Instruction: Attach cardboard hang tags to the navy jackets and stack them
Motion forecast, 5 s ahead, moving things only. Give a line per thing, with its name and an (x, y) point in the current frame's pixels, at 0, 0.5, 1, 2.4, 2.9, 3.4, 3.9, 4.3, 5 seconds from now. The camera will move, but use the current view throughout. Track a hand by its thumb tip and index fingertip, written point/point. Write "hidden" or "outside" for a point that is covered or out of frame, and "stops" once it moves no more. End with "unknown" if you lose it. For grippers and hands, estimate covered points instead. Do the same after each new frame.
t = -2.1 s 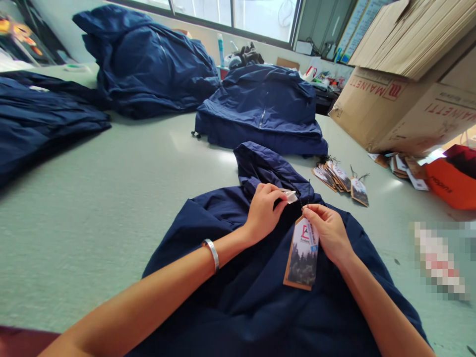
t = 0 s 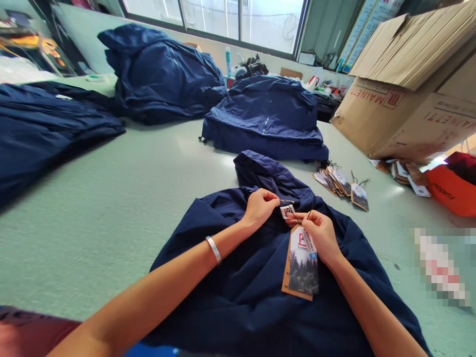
forest-print cardboard hang tag with string: (301, 261) (300, 260) (296, 257) (296, 236) (285, 209) (284, 209) (283, 212) (283, 212) (289, 212)
navy hooded jacket: (280, 273) (280, 272) (279, 272) (279, 274) (271, 252) (270, 246) (270, 251) (271, 252) (280, 271)
left hand: (277, 202)/(279, 202) (277, 201)/(279, 201) (278, 200)/(281, 205) (288, 184)/(289, 187) (293, 154)/(292, 156) (296, 152)/(294, 156) (295, 157)/(296, 160) (296, 160)/(298, 163) (301, 179)/(304, 176)
right hand: (300, 223)/(307, 226) (301, 215)/(308, 222) (296, 213)/(301, 219) (297, 202)/(296, 207) (293, 160)/(288, 163) (290, 162)/(284, 165) (289, 166)/(282, 170) (296, 165)/(290, 165) (308, 157)/(307, 159)

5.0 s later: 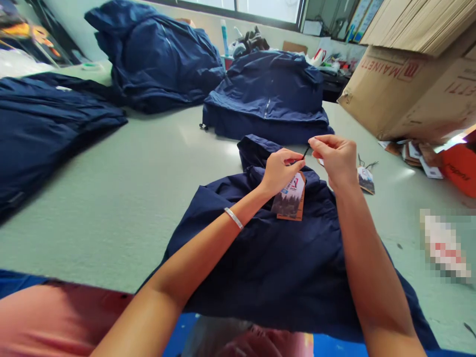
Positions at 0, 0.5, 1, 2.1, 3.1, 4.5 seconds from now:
forest-print cardboard hang tag with string: (291, 196) (286, 199) (286, 202) (292, 206) (291, 211) (290, 211)
left hand: (303, 162)/(306, 160) (292, 171)/(294, 172) (292, 172)/(295, 180) (300, 177)/(304, 179) (301, 182)/(306, 182) (298, 182)/(301, 182)
right hand: (310, 139)/(309, 141) (313, 140)/(313, 141) (326, 170)/(325, 165) (324, 172)/(324, 171) (307, 181)/(299, 181) (304, 182)/(309, 183)

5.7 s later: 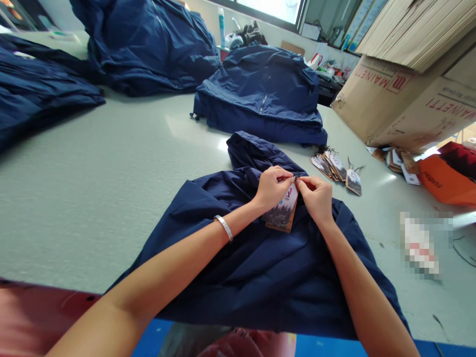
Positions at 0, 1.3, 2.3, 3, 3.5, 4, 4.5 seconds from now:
right hand: (298, 181)/(295, 181) (298, 178)/(299, 176) (299, 178)/(299, 175) (298, 179)/(300, 176) (299, 180)/(305, 176) stops

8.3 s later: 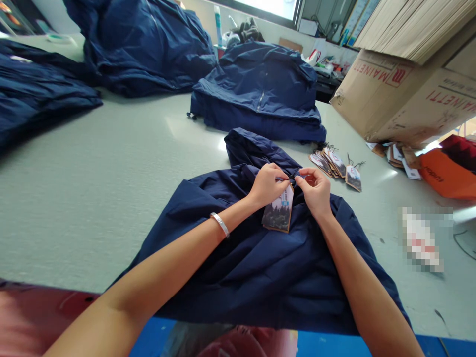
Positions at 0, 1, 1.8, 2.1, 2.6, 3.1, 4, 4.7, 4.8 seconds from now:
right hand: (296, 176)/(299, 173) (306, 169)/(306, 173) (295, 176)/(295, 178) (303, 174)/(301, 178) (299, 176)/(297, 178) (302, 177)/(300, 177) (304, 170)/(301, 173) (304, 170)/(300, 172) (300, 174)/(296, 173)

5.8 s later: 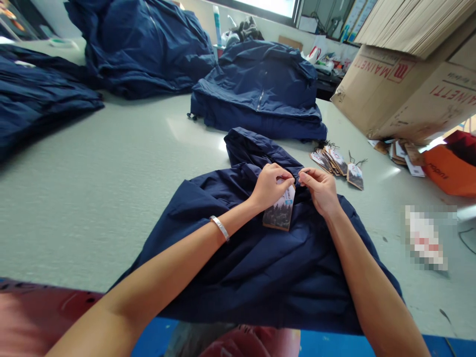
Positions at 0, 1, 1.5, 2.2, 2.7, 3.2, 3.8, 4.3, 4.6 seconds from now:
right hand: (299, 174)/(300, 173) (297, 175)/(300, 186) (301, 176)/(306, 189) (304, 177)/(301, 182) (299, 183)/(299, 179) (297, 177)/(299, 183) (294, 179)/(297, 188) (298, 177)/(302, 191) (298, 176)/(303, 190)

